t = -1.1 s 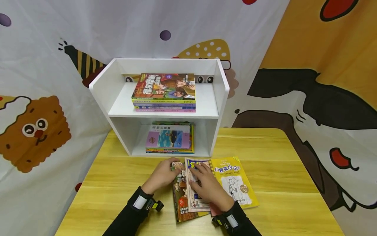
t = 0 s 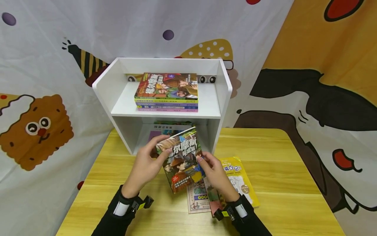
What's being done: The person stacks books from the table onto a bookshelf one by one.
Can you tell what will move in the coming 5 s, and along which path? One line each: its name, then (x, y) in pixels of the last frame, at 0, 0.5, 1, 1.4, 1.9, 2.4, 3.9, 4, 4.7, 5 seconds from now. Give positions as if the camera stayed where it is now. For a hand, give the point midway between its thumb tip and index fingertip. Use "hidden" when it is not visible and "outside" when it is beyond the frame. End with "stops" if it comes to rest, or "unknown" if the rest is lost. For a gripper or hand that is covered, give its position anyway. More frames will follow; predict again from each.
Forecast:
green and brown detective comic book: (182, 159) (187, 163) (188, 162) (181, 150) (176, 144) (171, 133) (165, 96) (165, 95) (167, 87) (167, 86)
left hand: (171, 145) (173, 152) (173, 150) (158, 141) (147, 137) (142, 128) (139, 104) (139, 103) (141, 96) (139, 95)
right hand: (199, 159) (206, 156) (206, 152) (220, 142) (207, 146) (204, 138) (195, 104) (195, 103) (194, 96) (194, 94)

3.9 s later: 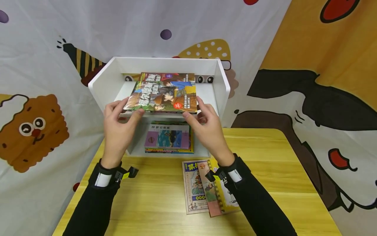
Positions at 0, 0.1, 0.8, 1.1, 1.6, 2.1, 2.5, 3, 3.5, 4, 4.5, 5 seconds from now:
green and brown detective comic book: (163, 96) (163, 95) (164, 87) (164, 86) stops
yellow Wimpy Kid book: (227, 195) (227, 195) (227, 195) (227, 195) (227, 195) (227, 195) (227, 195) (227, 195) (227, 195) (228, 182) (228, 180) (222, 174)
left hand: (136, 104) (136, 103) (138, 96) (137, 95) (134, 95) (133, 95) (130, 101) (163, 136) (185, 166) (205, 192) (204, 187) (195, 163)
right hand: (193, 104) (193, 104) (192, 96) (192, 94) (191, 93) (193, 93) (200, 100) (219, 139) (241, 157) (239, 169) (239, 167) (237, 158)

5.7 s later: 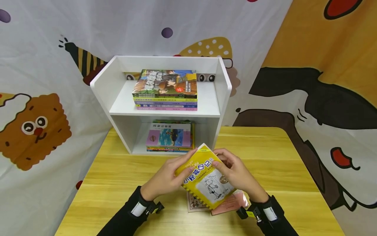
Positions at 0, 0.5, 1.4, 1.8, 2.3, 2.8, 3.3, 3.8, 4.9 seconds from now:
yellow Wimpy Kid book: (207, 176) (200, 171) (175, 150) (171, 143) (168, 143) (168, 143) (169, 139) (170, 136) (168, 132)
left hand: (196, 160) (184, 155) (157, 144) (152, 138) (152, 140) (156, 151) (153, 150) (154, 148) (154, 146)
right hand: (215, 160) (220, 155) (204, 154) (196, 145) (190, 145) (188, 150) (188, 149) (188, 146) (188, 142)

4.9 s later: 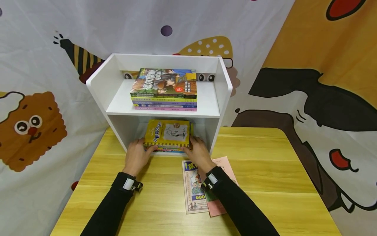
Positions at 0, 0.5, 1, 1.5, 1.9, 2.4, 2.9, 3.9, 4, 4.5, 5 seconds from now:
beige book with blue title panel: (196, 186) (196, 186) (196, 186) (196, 186) (196, 186) (196, 186) (200, 192) (186, 160) (183, 155) (185, 152) (186, 154)
left hand: (152, 146) (152, 145) (152, 147) (177, 153) (191, 165) (191, 166) (196, 168) (170, 138) (165, 136) (158, 145) (158, 148)
right hand: (186, 142) (187, 142) (193, 146) (202, 155) (206, 163) (204, 175) (206, 175) (214, 160) (216, 158) (218, 153) (220, 152)

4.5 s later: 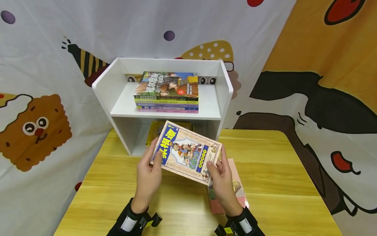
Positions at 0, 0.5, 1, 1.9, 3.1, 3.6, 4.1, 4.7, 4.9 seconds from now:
beige book with blue title panel: (187, 153) (188, 155) (180, 147) (167, 108) (164, 92) (165, 84) stops
left hand: (160, 146) (161, 149) (150, 145) (131, 106) (138, 99) (141, 93) (142, 90) (133, 98) (143, 112)
right hand: (220, 154) (221, 153) (216, 156) (204, 116) (196, 100) (195, 92) (195, 90) (202, 98) (205, 111)

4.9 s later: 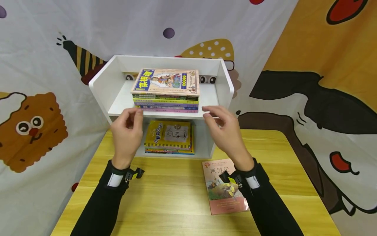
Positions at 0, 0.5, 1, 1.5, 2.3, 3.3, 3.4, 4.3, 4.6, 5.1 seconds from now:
pink Journey to the West book: (224, 187) (224, 187) (224, 187) (224, 186) (221, 181) (191, 156) (189, 151) (178, 149) (175, 142) (170, 143)
left hand: (142, 112) (162, 141) (180, 163) (185, 169) (197, 161) (177, 143) (172, 140) (157, 145) (153, 141) (154, 144)
right hand: (206, 112) (224, 145) (235, 164) (232, 172) (228, 164) (221, 155) (219, 154) (204, 154) (199, 146) (192, 144)

